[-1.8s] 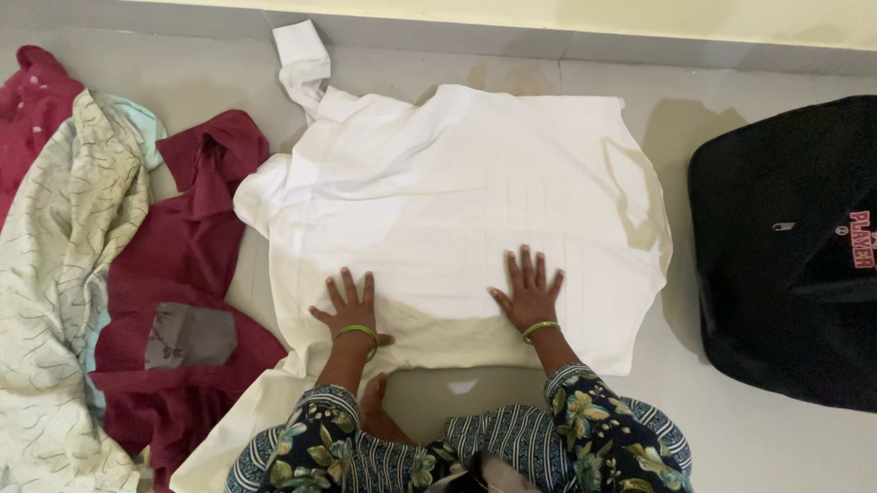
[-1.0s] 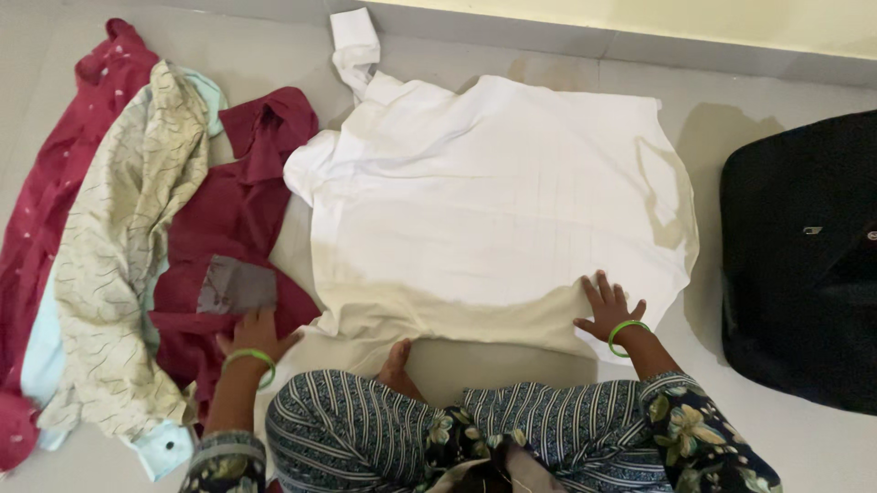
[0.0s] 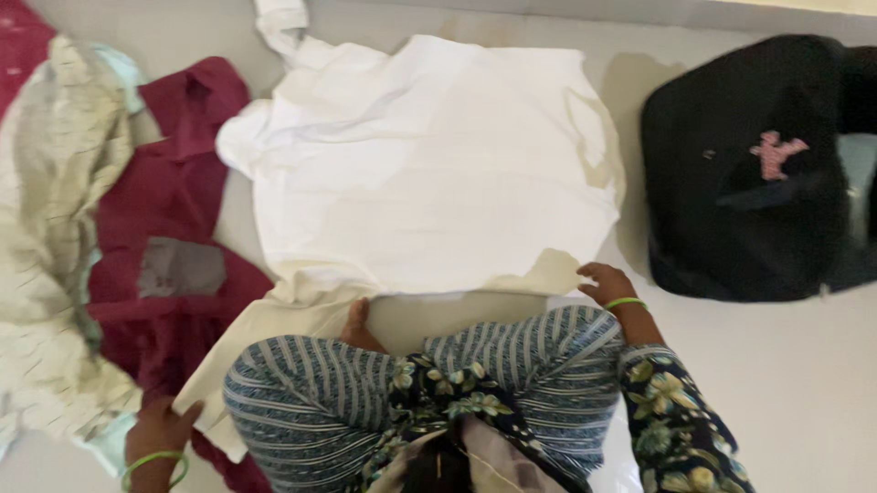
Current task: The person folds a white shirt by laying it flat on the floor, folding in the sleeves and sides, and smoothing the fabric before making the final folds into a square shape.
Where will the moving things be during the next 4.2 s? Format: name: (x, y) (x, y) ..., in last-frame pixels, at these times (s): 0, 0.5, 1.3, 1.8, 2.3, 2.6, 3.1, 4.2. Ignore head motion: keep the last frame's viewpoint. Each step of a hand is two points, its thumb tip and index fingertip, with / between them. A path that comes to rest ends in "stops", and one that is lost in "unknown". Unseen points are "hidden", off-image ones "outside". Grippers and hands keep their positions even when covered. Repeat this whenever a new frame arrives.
white long-sleeved shirt: (432, 171) (420, 170) (429, 172) (438, 167) (439, 159) (446, 155) stops
left hand: (208, 404)/(186, 405) (219, 412)/(202, 406) (165, 396)/(146, 386) (99, 282)/(94, 273) (168, 59)/(131, 25) (280, 67)/(257, 18) (297, 229)/(271, 221) (298, 132)/(284, 131)
right hand: (578, 287)/(578, 272) (576, 292)/(573, 280) (577, 305)/(571, 288) (583, 274)/(581, 268) (586, 215)/(585, 209) (585, 205)/(587, 195) (575, 211)/(586, 201) (581, 206)/(592, 203)

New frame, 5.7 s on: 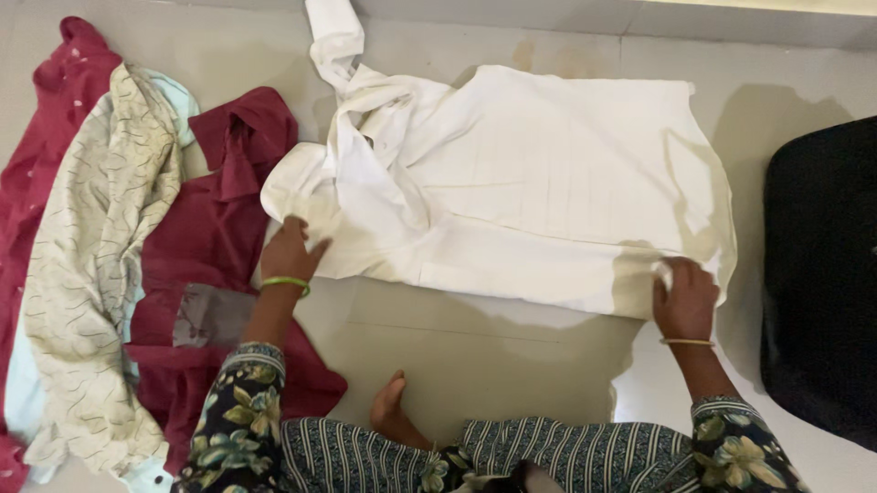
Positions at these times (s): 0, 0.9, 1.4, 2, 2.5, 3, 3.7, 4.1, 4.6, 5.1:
white long-sleeved shirt: (504, 194) (491, 195) (496, 196) (485, 191) (501, 203) (494, 212) (495, 217) (494, 217) (479, 231) (450, 232)
left hand: (327, 242)/(303, 225) (304, 269)/(291, 266) (360, 271)/(352, 248) (393, 305)/(395, 257) (378, 281)/(373, 244) (361, 310)/(349, 267) (348, 311)/(339, 273) (352, 310)/(343, 271) stops
right hand: (655, 281)/(666, 260) (661, 318)/(648, 302) (625, 310)/(625, 277) (693, 287)/(719, 260) (597, 294)/(607, 254) (619, 308)/(643, 266) (640, 291)/(665, 252) (457, 214)/(447, 195) (354, 171)/(375, 172) outside

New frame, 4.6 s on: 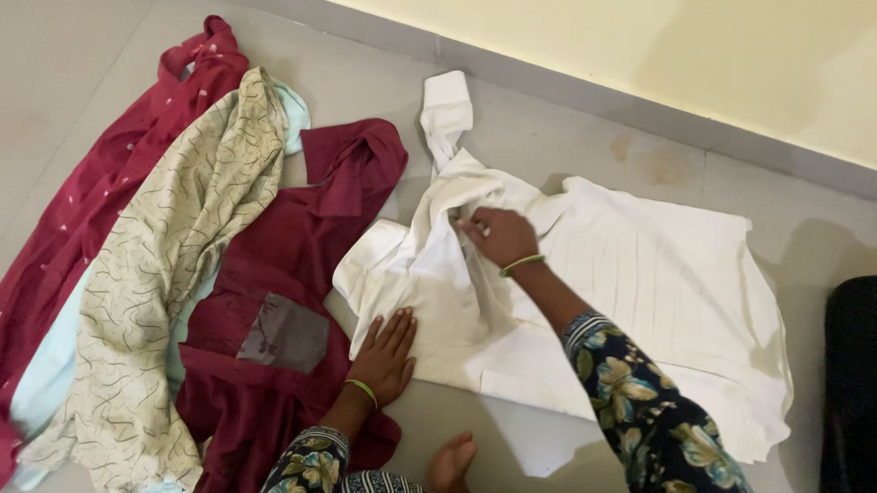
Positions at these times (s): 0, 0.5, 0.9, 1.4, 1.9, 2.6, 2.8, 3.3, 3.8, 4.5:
white long-sleeved shirt: (562, 304) (552, 300) (553, 293) (551, 294) (567, 298) (548, 292) (548, 290) (553, 293) (549, 291) (566, 302)
left hand: (412, 358)/(412, 317) (412, 359)/(412, 318) (413, 357)/(415, 318) (413, 356)/(415, 317) (412, 357)/(411, 322) (386, 324)/(388, 316) (383, 327)/(384, 317) (380, 331)/(382, 324) (374, 344)/(389, 330) (408, 342)/(399, 324)
right hand: (459, 224)/(473, 228) (599, 103)/(594, 71) (681, 52)/(683, 43) (827, 209)/(831, 223) (755, 391)/(760, 382) (709, 399)/(717, 389) (689, 389)/(701, 391) (685, 387)/(689, 391) (719, 398)/(729, 399) (587, 313)/(588, 302)

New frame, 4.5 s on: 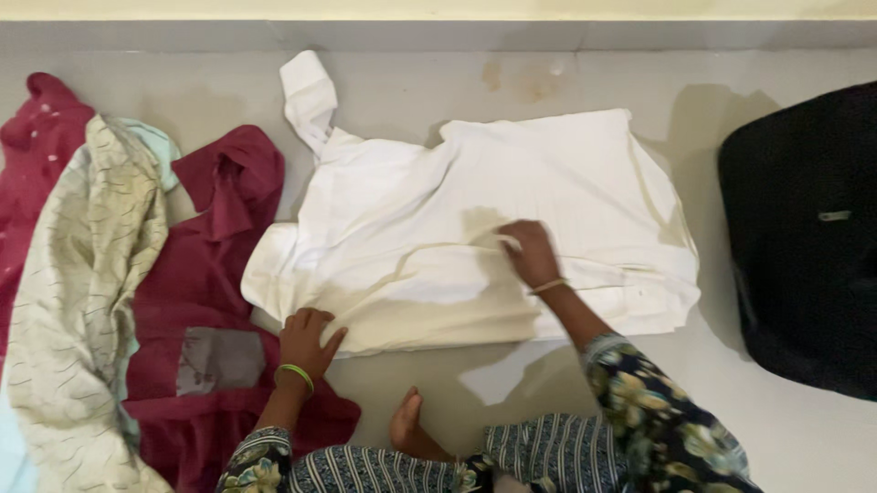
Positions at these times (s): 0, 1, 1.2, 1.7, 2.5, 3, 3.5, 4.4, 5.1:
white long-sleeved shirt: (480, 240) (467, 234) (466, 234) (472, 244) (471, 253) (466, 264) (445, 274) (432, 268) (446, 265)
left hand: (341, 330)/(328, 316) (334, 326)/(322, 317) (336, 332)/(329, 316) (362, 354)/(358, 316) (288, 349)/(293, 342) (313, 345)/(317, 344) (305, 358)/(291, 331) (301, 348)/(296, 345) (290, 361)/(283, 358)
right hand: (503, 243)/(500, 232) (437, 251)/(431, 232) (483, 299)/(473, 268) (512, 317)/(506, 278) (371, 333)/(358, 319) (337, 364)/(334, 354) (324, 345)/(332, 338) (379, 354)/(370, 322) (392, 381)/(370, 347)

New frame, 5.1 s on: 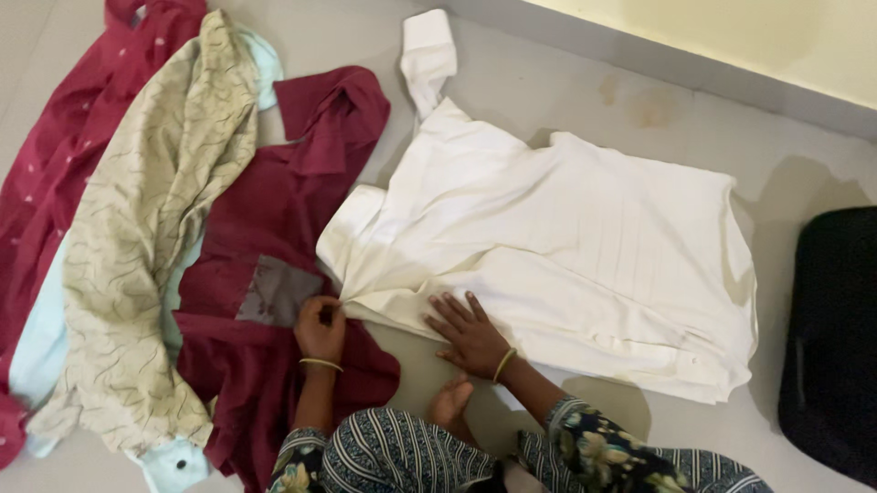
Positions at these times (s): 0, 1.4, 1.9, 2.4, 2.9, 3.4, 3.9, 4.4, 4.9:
white long-sleeved shirt: (544, 257) (563, 247) (568, 249) (575, 262) (575, 262) (575, 262) (618, 228) (562, 248) (572, 250)
left hand: (341, 306)/(336, 301) (459, 319)/(482, 292) (451, 322)/(475, 290) (469, 300)/(481, 261) (431, 250)/(425, 207) (425, 161)/(416, 126) (438, 146)/(425, 109) (415, 105)/(403, 103) (430, 71)/(398, 63)
right hand: (438, 354)/(426, 315) (627, 348)/(633, 306) (636, 359)/(639, 319) (603, 327)/(607, 285) (675, 335)/(706, 307) (696, 294)/(723, 270) (735, 201)/(755, 178) (736, 225)/(747, 226) (735, 233)/(740, 227)

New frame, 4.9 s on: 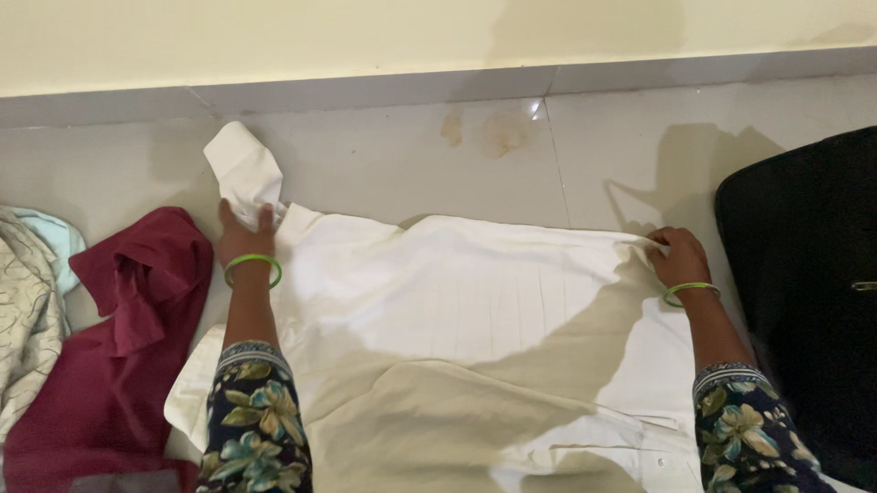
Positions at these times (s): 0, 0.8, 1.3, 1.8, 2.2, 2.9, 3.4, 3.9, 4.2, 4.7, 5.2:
white long-sleeved shirt: (466, 353) (471, 358) (472, 349) (467, 344) (473, 357) (454, 401) (468, 396) (468, 399) (452, 422) (460, 426) (452, 406)
left hand: (271, 209)/(238, 211) (258, 193)/(229, 180) (279, 223)/(266, 219) (277, 250)/(264, 223) (264, 255)/(254, 241) (263, 333)/(264, 308) (347, 333)/(347, 331) (332, 327)/(329, 322) (268, 303)/(229, 300) (261, 337)/(264, 312) (252, 352)/(261, 329)
right hand: (650, 248)/(653, 239) (656, 241)/(661, 232) (657, 233)/(665, 226) (663, 242)/(670, 229) (669, 262)/(666, 240) (690, 350)/(684, 342) (680, 306)/(683, 297) (694, 368)/(695, 358) (663, 383)/(661, 376) (704, 412)/(706, 411) (655, 452)/(654, 444)

